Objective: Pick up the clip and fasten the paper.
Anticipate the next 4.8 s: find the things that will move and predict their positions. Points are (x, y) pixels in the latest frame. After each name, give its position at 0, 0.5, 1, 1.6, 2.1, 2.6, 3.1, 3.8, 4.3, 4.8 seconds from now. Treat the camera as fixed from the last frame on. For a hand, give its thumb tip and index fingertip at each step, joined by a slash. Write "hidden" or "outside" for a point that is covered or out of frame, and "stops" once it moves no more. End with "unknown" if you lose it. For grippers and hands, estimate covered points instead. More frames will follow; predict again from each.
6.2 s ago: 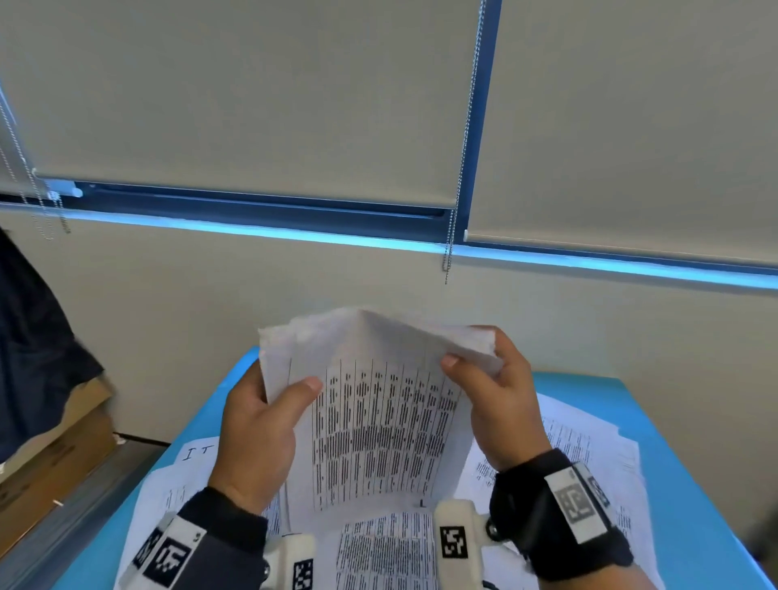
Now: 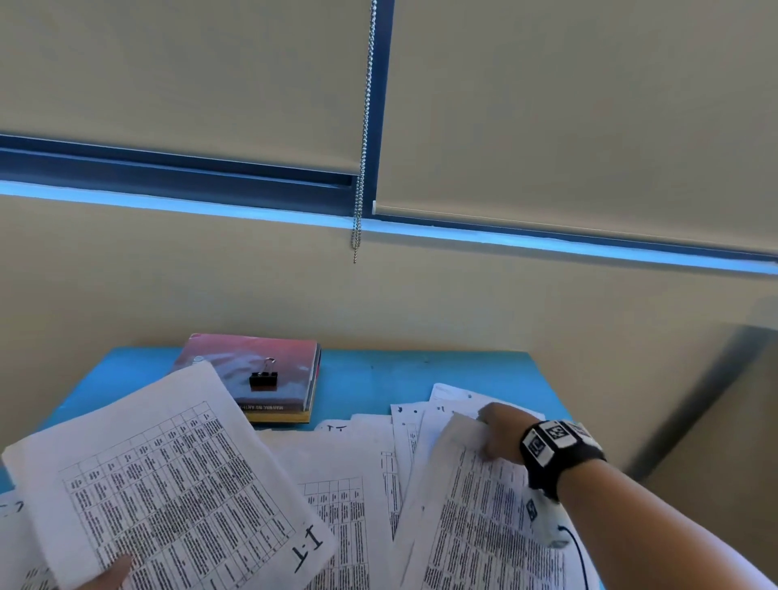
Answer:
stack of printed papers: hidden hidden (206, 490) (280, 435) (231, 450) (307, 478) (277, 428) (264, 463) (208, 462) hidden
printed sheets marked IT: hidden hidden (499, 505) (409, 447) (365, 478) (318, 482) hidden hidden hidden hidden

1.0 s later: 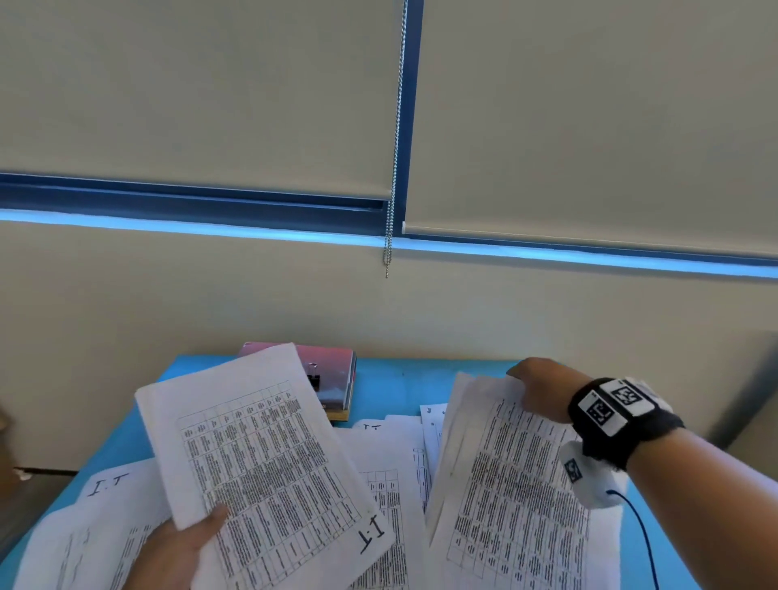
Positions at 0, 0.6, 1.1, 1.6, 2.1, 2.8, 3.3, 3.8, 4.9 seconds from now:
stack of printed papers: (261, 474) (331, 415) (300, 417) (356, 444) (328, 410) (316, 442) (267, 445) hidden hidden
printed sheets marked IT: (523, 493) (437, 416) (403, 439) (365, 447) hidden hidden hidden hidden hidden
left hand: (227, 510)/(213, 501) (314, 412)/(308, 428) (325, 455)/(316, 428) (301, 460)/(301, 462) (266, 449)/(270, 441) (273, 466)/(271, 453) (229, 468)/(223, 457) unknown
right hand: (528, 389)/(500, 374) (454, 280)/(437, 275) (408, 300)/(414, 300) (365, 321)/(379, 277) (392, 394)/(392, 373) (372, 453)/(368, 442) (396, 451)/(399, 443) unknown

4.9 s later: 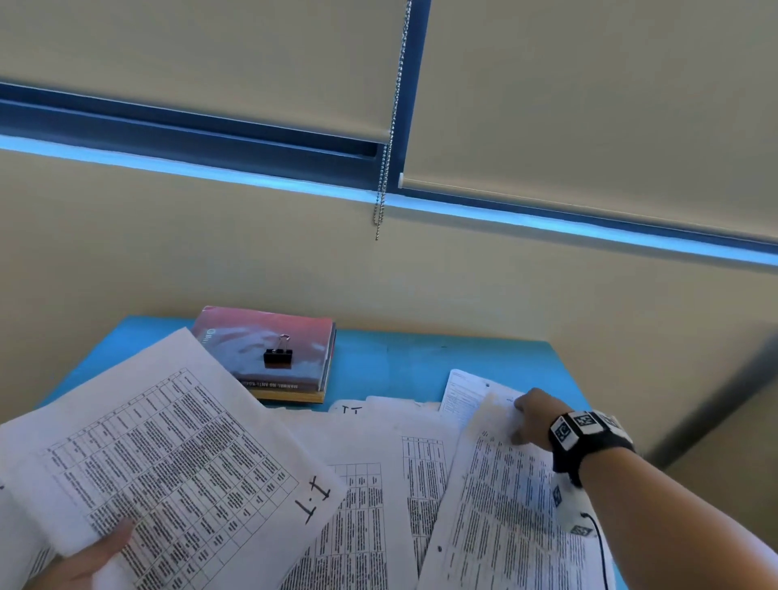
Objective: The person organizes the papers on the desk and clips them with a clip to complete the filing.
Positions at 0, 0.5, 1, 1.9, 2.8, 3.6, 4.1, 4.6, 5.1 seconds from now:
stack of printed papers: hidden hidden hidden (183, 478) (200, 468) (221, 402) (165, 438) (317, 464) (297, 440)
printed sheets marked 18 and HR: hidden hidden hidden (470, 538) (472, 510) (462, 460) (352, 468) (334, 471) hidden

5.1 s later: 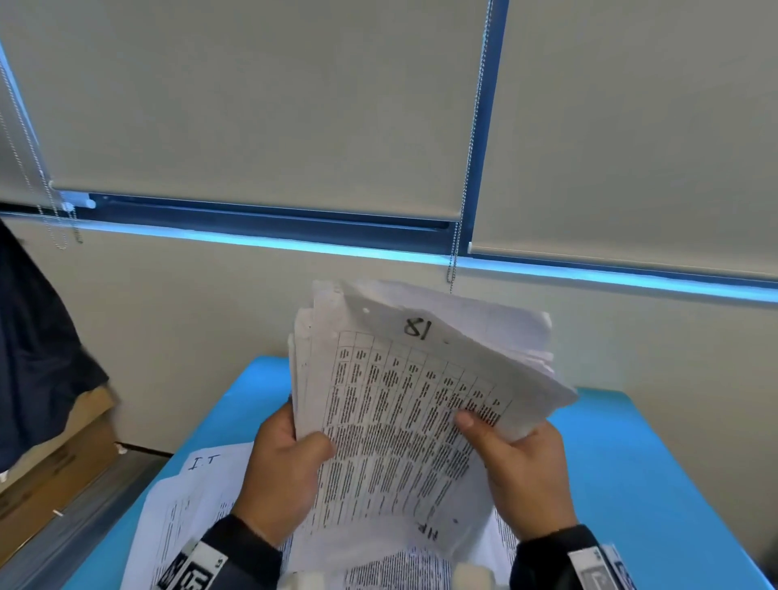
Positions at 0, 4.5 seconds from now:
stack of printed papers: (407, 426) (69, 445)
left hand: (327, 445)/(350, 415) (45, 493)/(65, 478)
right hand: (465, 424)/(465, 406) (428, 449)/(448, 450)

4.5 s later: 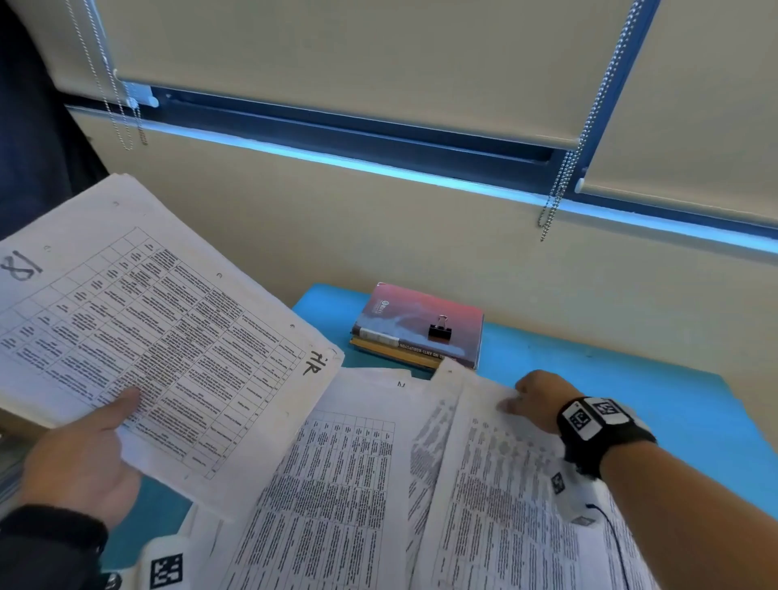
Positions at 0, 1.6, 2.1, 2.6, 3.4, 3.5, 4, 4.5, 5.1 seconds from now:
stack of printed papers: (152, 347) (62, 334) (49, 348) (36, 364) (43, 366) (40, 366) (40, 368) (120, 369) (287, 401)
bunch of printed sheets: (511, 505) (454, 445) (353, 486) (353, 474) (348, 477) (346, 479) (353, 477) (361, 466) (403, 421)
left hand: (133, 389)/(149, 377) (101, 420)/(54, 391) unknown
right hand: (500, 403)/(521, 408) (480, 356)/(511, 359) (364, 432)/(372, 398) (368, 407)/(372, 382) (356, 431)/(361, 391) (355, 430)/(358, 389) (373, 424)/(367, 378) (413, 390)/(413, 377) (409, 272)/(420, 266)

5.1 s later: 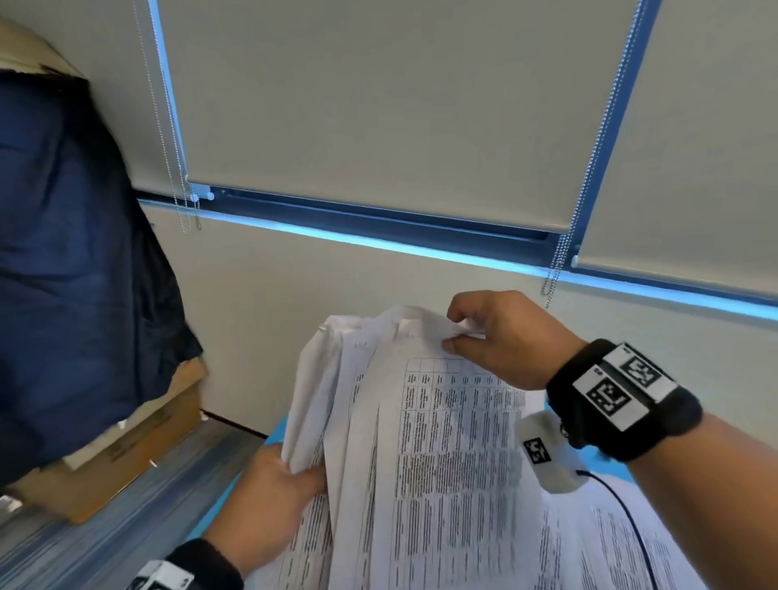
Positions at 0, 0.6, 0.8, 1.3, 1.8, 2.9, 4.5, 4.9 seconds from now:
stack of printed papers: (340, 450) (384, 443) (382, 447) (397, 415) (411, 435) (453, 431) (457, 421) (494, 433)
bunch of printed sheets: (444, 462) (402, 448) (394, 453) hidden hidden hidden hidden hidden
left hand: (333, 471)/(340, 460) (339, 463)/(332, 450) (324, 460)/(324, 447) (325, 429)/(334, 414) (359, 400)/(359, 395) (395, 402)/(373, 360) (419, 437)/(419, 434) (433, 447)/(438, 463)
right hand: (443, 339)/(451, 335) (419, 337)/(434, 328) (415, 338)/(440, 303) (448, 391)/(456, 363) (466, 395)/(470, 386) (530, 365)/(549, 332) (525, 467)/(512, 454) (536, 455)/(528, 450)

